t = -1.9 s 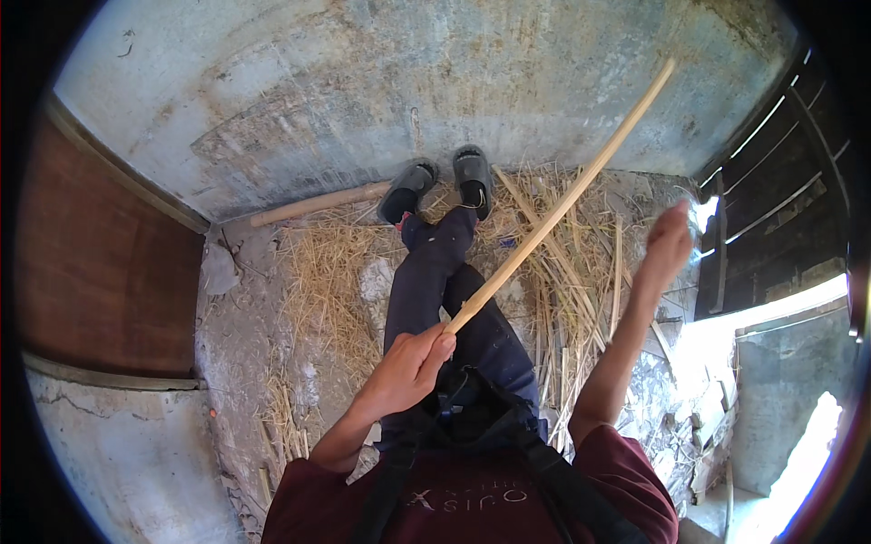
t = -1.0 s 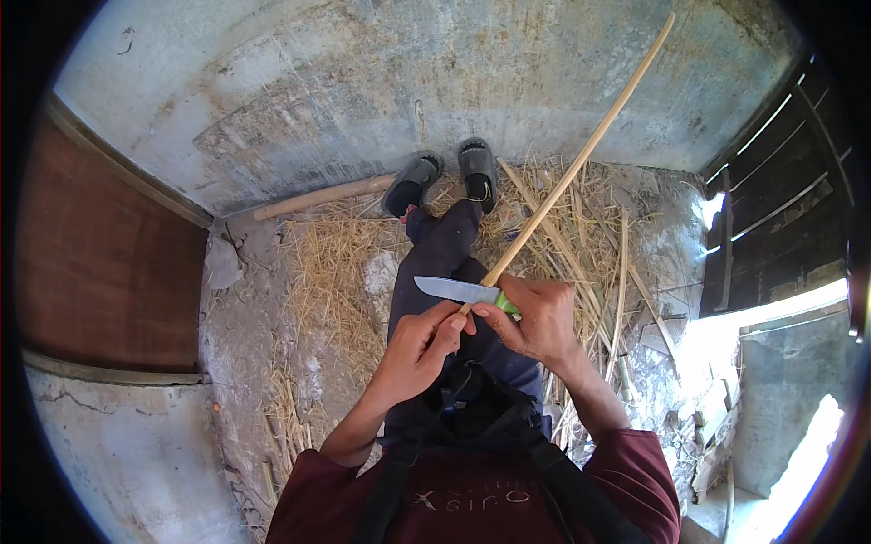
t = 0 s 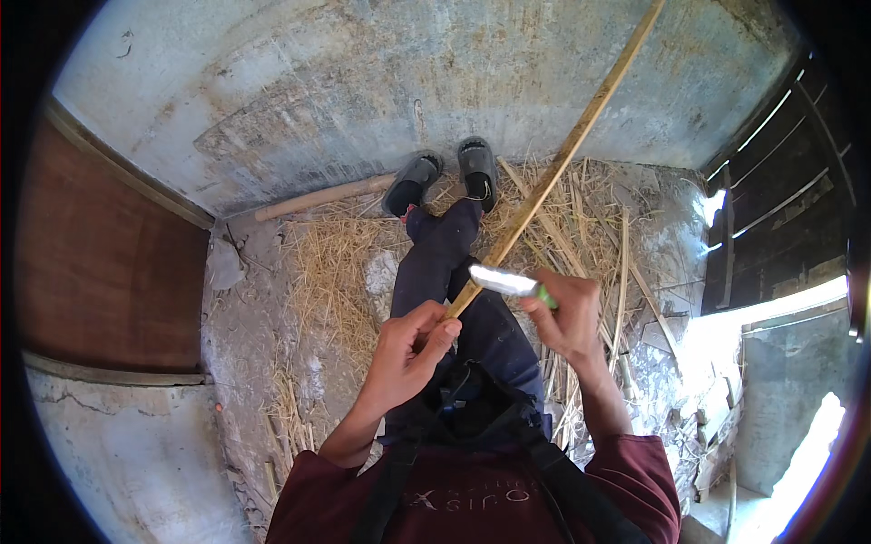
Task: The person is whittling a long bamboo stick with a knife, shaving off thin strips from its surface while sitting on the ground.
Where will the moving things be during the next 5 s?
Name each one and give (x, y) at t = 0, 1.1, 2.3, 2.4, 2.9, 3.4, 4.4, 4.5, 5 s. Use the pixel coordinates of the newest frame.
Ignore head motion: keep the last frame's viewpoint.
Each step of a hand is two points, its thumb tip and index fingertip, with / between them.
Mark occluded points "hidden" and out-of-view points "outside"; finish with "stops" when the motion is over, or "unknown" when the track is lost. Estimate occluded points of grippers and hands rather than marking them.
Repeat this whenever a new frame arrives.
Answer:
long bamboo stick: (559, 163) (574, 175) (580, 172) (578, 172) (541, 168) (561, 175) (565, 170) (551, 168) (536, 166)
green-handled knife: (517, 284) (490, 304) (485, 310) (484, 310) (521, 283) (482, 305) (488, 295) (490, 293) (496, 286)
left hand: (456, 326)/(450, 335) (459, 329)/(465, 353) (468, 330)/(466, 346) (462, 332)/(461, 348) (443, 323)/(448, 352) (464, 332)/(467, 323) (461, 330)/(455, 332) (447, 338)/(442, 346) (431, 322)/(441, 353)
right hand: (517, 299)/(542, 295) (485, 320)/(521, 304) (478, 320)/(525, 307) (492, 301)/(534, 297) (517, 295)/(541, 292) (479, 320)/(516, 306) (484, 304)/(521, 289) (572, 229)/(587, 237) (495, 303)/(522, 292)

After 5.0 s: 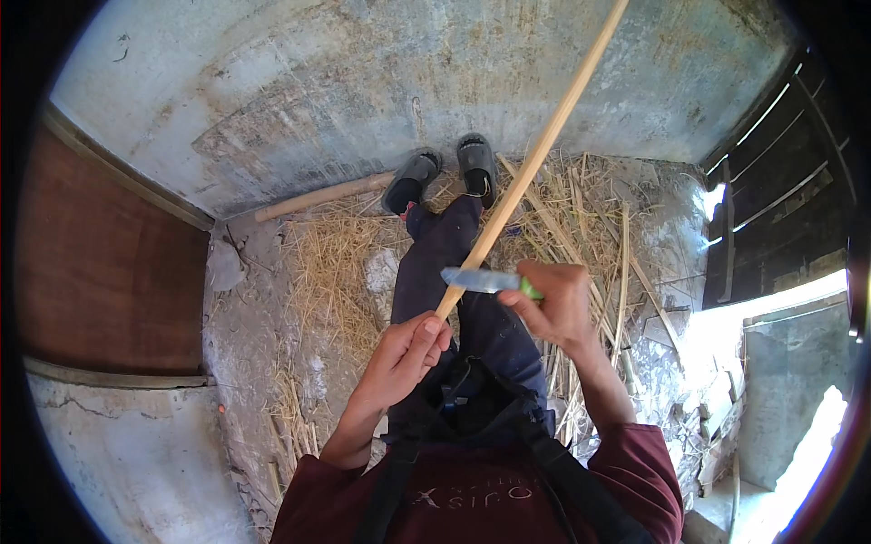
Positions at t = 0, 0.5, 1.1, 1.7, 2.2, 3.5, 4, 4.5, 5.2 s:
long bamboo stick: (535, 160) (548, 160) (555, 158) (523, 177) (538, 162) (575, 174) (578, 169) (557, 186) (568, 185)
green-handled knife: (497, 282) (462, 314) (476, 302) (674, 182) (498, 277) (486, 293) (486, 302) (551, 226) (514, 258)
left hand: (432, 319)/(443, 349) (443, 321)/(470, 335) (454, 321)/(456, 342) (433, 331)/(430, 348) (443, 315)/(455, 329) (460, 328)/(465, 330) (462, 331)/(464, 315) (451, 336)/(448, 334) (440, 339)/(438, 339)
right hand: (496, 298)/(523, 287) (460, 326)/(504, 311) (470, 314)/(524, 305) (653, 196)/(643, 223) (496, 293)/(519, 282) (486, 310)/(512, 295) (485, 318)/(517, 302) (532, 253)/(550, 253) (509, 275)/(537, 262)

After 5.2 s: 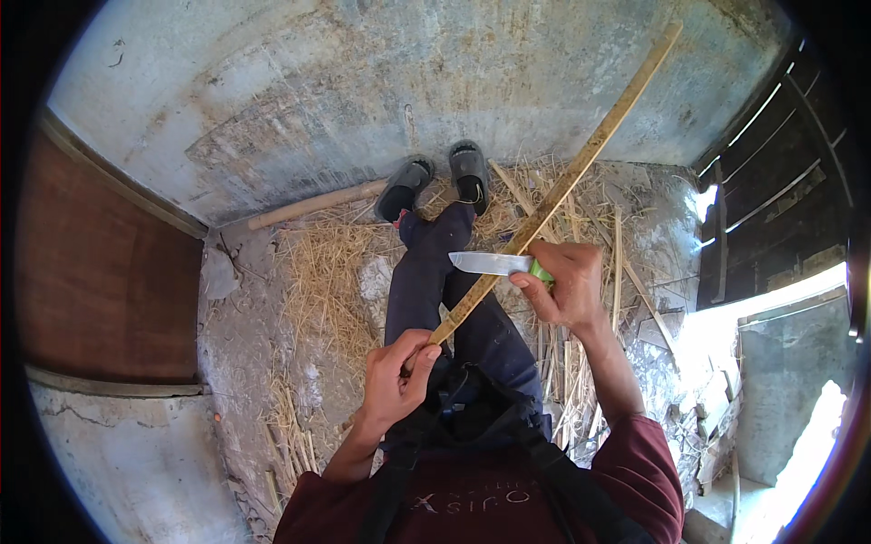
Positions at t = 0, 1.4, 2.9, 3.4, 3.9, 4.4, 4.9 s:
long bamboo stick: (559, 192) (444, 221) (537, 168) (535, 178) (537, 167) (544, 165) (545, 186)
green-handled knife: (506, 265) (623, 186) (465, 287) (494, 255) (476, 295) (485, 283) (488, 276)
left hand: (435, 346)/(433, 347) (395, 343)/(394, 352) (439, 330)/(436, 332) (440, 333)/(438, 346) (442, 322)/(450, 347) (454, 318)/(459, 345) (458, 327)/(458, 345)
right hand: (502, 282)/(530, 269) (618, 186)/(626, 199) (475, 297)/(503, 286) (500, 272)/(520, 266) (494, 305)/(491, 285) (507, 281)/(496, 265) (511, 279)/(501, 265)

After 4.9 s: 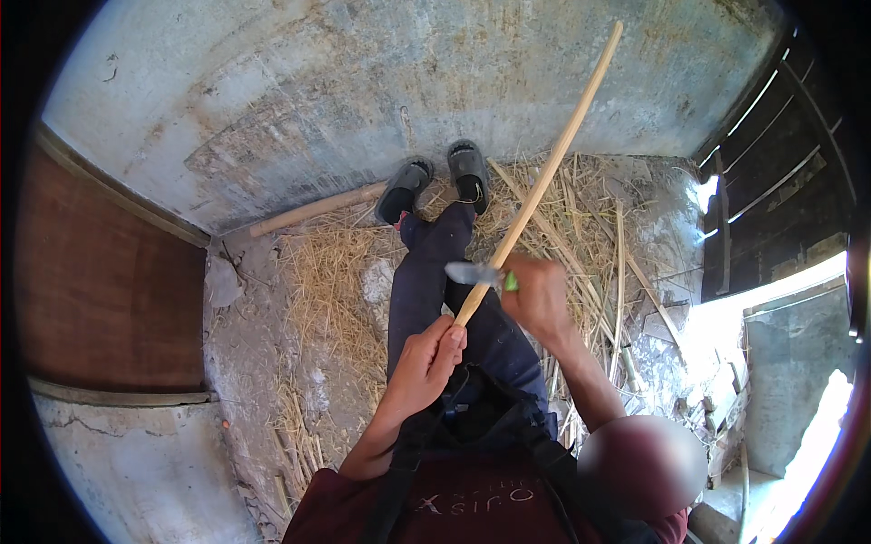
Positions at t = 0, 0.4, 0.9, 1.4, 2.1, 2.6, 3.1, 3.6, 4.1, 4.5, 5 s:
long bamboo stick: (542, 184) (536, 173) (525, 178) (520, 174) (511, 189) (504, 209) (502, 185) (493, 217) (518, 210) (516, 190) (528, 183)
green-handled knife: (487, 276) (492, 260) (469, 286) (459, 274) (482, 248) (487, 246) (486, 222) (542, 168) (555, 188) (543, 207) (480, 259)
left hand: (458, 328)/(459, 346) (460, 327)/(451, 333) (455, 320)/(455, 318) (452, 313)/(441, 320) (446, 325)/(437, 332) (437, 337)/(428, 347) (435, 331)/(426, 341) (426, 353)/(418, 361) (431, 340)/(428, 333) (460, 302)/(471, 304) (466, 290)/(464, 288)
right hand: (511, 278)/(500, 265) (512, 264)/(503, 252) (493, 291)/(482, 277) (489, 273)/(484, 258) (503, 262)/(491, 249) (509, 253)/(496, 241) (505, 235)/(493, 212) (535, 182)/(533, 181) (532, 187)/(515, 205) (508, 216)/(488, 220) (500, 264)/(491, 250)

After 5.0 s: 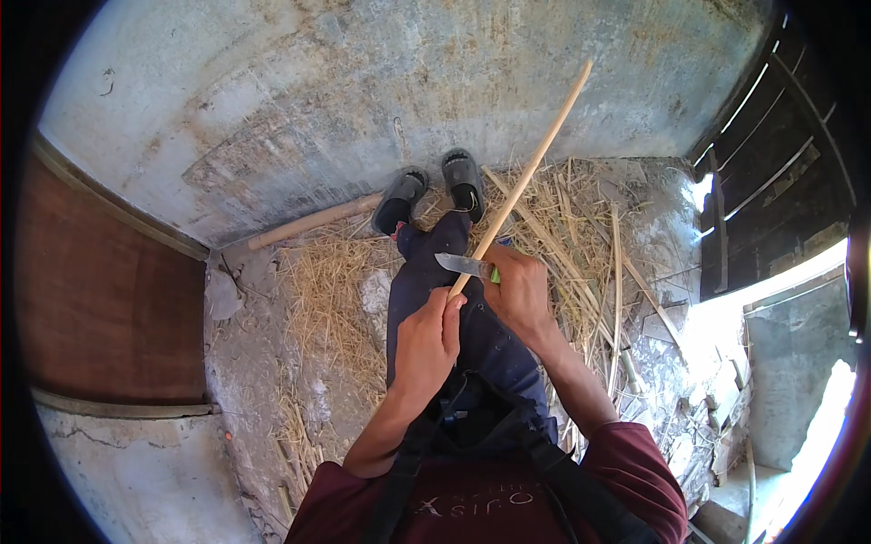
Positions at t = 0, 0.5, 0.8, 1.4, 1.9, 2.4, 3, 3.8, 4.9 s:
long bamboo stick: (517, 192) (497, 202) (495, 212) (473, 265) (464, 247) (498, 212) (508, 207) (508, 229) (502, 244)
green-handled knife: (474, 268) (491, 220) (510, 199) (572, 172) (576, 221) (470, 276) (463, 288) (507, 246) (544, 191)
left hand: (459, 299)/(458, 298) (441, 314)/(434, 316) (438, 320)/(432, 321) (420, 347)/(414, 351) (419, 326)/(424, 339) (438, 311)/(442, 324) (441, 318)/(447, 327) (447, 336)/(442, 360) (442, 350)/(437, 374)
right hand: (493, 272)/(484, 259) (504, 220)/(502, 213) (515, 210)/(511, 199) (566, 181)/(569, 184) (572, 226)/(584, 215) (480, 297)/(494, 281) (474, 310)/(489, 305) (509, 265)/(522, 264) (547, 210)/(556, 212)

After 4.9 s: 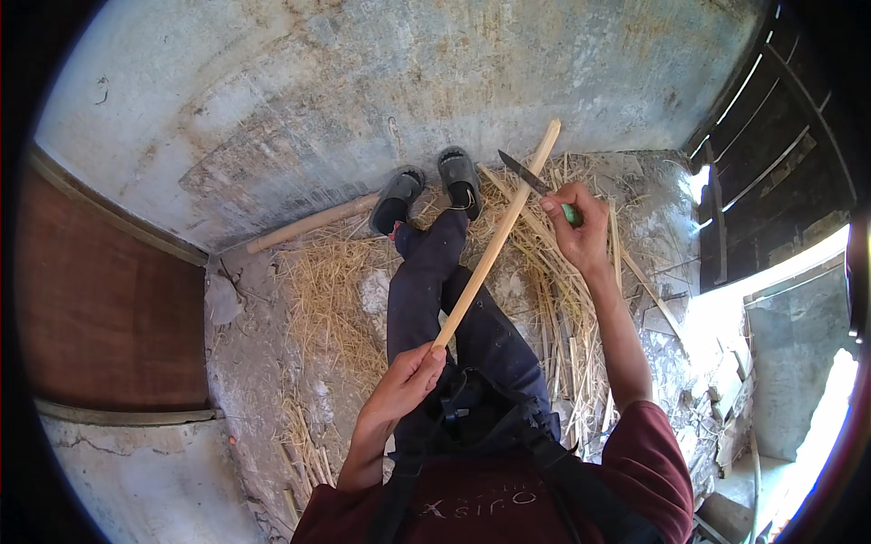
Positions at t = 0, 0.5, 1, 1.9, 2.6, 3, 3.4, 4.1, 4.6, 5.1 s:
long bamboo stick: (497, 241) (495, 247) (491, 249) (514, 259) (525, 201) (546, 174) (532, 179) (532, 193) (530, 188) (523, 191)
green-handled knife: (538, 186) (559, 162) (537, 180) (558, 199) (602, 214) (455, 315) (483, 285) (479, 278) (490, 259) (480, 261)
left hand: (440, 348)/(436, 372) (437, 353)/(432, 378) (432, 348)/(428, 374) (454, 342)/(450, 326) (426, 328)/(429, 351) (442, 328)/(450, 348) (442, 334)/(441, 354) (444, 339)/(443, 360) (439, 337)/(443, 361) (435, 343)/(432, 368)
right hand: (541, 205)/(549, 207) (555, 182)/(564, 188) (551, 182)/(561, 187) (550, 208)/(535, 226) (609, 220)/(598, 207) (468, 334)/(479, 327) (484, 306)/(499, 301) (492, 298)/(508, 294) (497, 280)/(516, 277) (491, 284)/(508, 282)

